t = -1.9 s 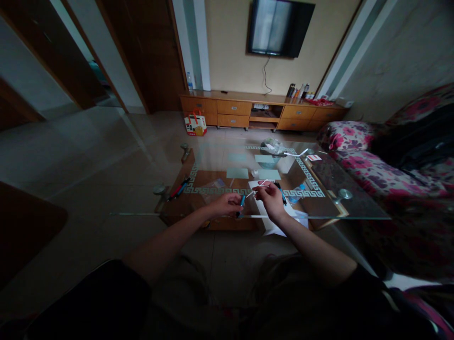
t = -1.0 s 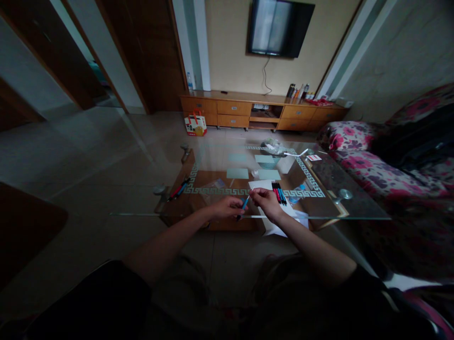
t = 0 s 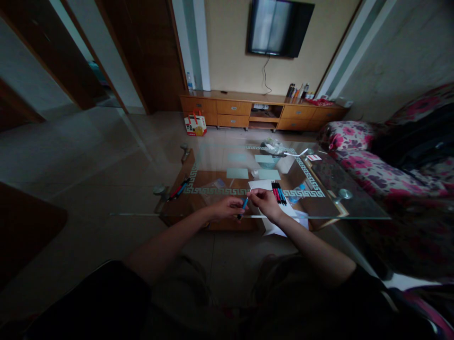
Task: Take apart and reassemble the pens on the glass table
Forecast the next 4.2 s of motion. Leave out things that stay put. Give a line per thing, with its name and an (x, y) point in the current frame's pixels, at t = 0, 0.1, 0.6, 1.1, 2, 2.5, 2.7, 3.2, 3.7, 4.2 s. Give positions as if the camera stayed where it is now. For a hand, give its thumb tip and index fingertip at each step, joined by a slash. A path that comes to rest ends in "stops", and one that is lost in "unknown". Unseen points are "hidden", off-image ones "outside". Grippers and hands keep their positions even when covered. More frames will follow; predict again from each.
white ink refill: (250, 191) (250, 191) (249, 191) (246, 195) (244, 193) (238, 188) stops
left hand: (246, 213)/(246, 211) (246, 212)/(246, 211) (246, 213)/(246, 211) (244, 218)/(246, 197) (243, 215)/(247, 194) (242, 206)/(240, 187) stops
right hand: (249, 194)/(249, 198) (249, 194)/(249, 197) (247, 196)/(248, 200) (245, 198)/(245, 202) (245, 199)/(244, 201) (274, 182)/(271, 181) (272, 185)/(269, 182) (268, 197)/(263, 189) (265, 201)/(261, 194) (265, 201)/(261, 196)

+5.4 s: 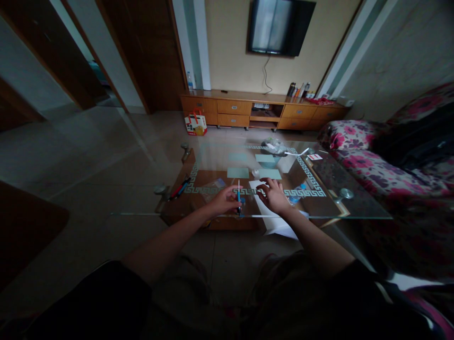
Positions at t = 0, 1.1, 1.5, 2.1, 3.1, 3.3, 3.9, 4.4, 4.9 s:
blue and black pen barrel: (240, 201) (242, 210) stops
white ink refill: (239, 187) (246, 198) stops
left hand: (243, 205)/(243, 189) (244, 217)/(248, 201) (244, 220)/(250, 205) stops
right hand: (260, 193)/(258, 189) (254, 190)/(256, 188) (253, 191)/(255, 188) (252, 192)/(254, 189) (250, 193)/(252, 190) (250, 194)/(252, 190) (249, 196)/(249, 193) (248, 196)/(248, 198) (248, 197)/(247, 197)

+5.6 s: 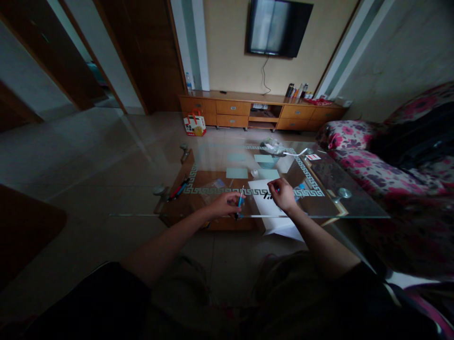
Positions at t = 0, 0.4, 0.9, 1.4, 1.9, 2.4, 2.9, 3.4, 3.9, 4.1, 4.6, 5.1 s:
black pen tip section: (266, 195) (266, 195) (267, 194) (264, 190) (261, 186) (257, 188) (254, 191) (252, 194) (249, 198) (248, 199) (247, 201) hidden
right hand: (270, 184)/(270, 186) (267, 188)/(267, 189) (266, 195)/(265, 191) (267, 192)/(264, 189) (262, 185)/(261, 185) (260, 187)/(258, 184) (257, 189)/(256, 186) (253, 193)/(252, 191) (251, 198)/(251, 194) (250, 202)/(249, 198) (249, 203)/(247, 201) (248, 202)/(251, 211)

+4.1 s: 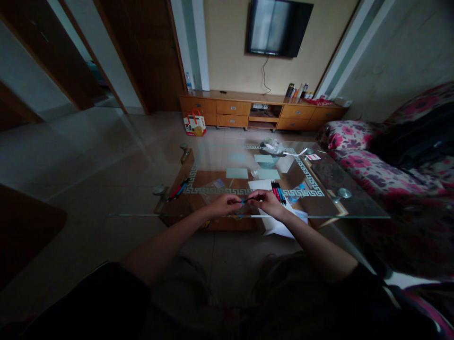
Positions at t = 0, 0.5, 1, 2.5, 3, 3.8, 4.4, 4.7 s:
right hand: (249, 202)/(249, 198) (248, 203)/(247, 202) (247, 203)/(250, 211) (247, 205)/(250, 208) (246, 205)/(250, 211) (246, 205)/(250, 211) (273, 185)/(271, 187) (275, 193)/(270, 188)

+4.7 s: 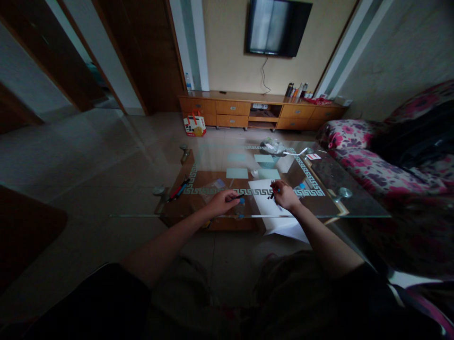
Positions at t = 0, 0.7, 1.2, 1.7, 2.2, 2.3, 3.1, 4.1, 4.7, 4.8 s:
black pen top section: (272, 195) (272, 194) (270, 185) (265, 185) (262, 189) (261, 190) (253, 193) (251, 195) stops
right hand: (276, 192)/(271, 187) (273, 197)/(268, 194) (272, 187)/(270, 185) (266, 190)/(266, 183) (262, 190)/(261, 190) (261, 191)/(260, 191) (258, 194)/(256, 197) (257, 196)/(255, 196) stops

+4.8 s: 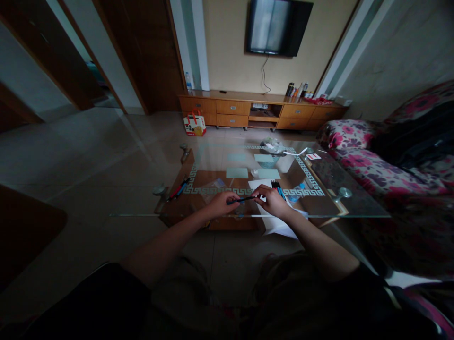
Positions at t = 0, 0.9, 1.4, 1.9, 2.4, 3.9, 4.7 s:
right hand: (255, 199)/(253, 198) (253, 203)/(249, 200) (250, 204)/(248, 202) (251, 204)/(248, 200) (249, 204)/(247, 201) (247, 205)/(249, 207) (269, 199)/(267, 195)

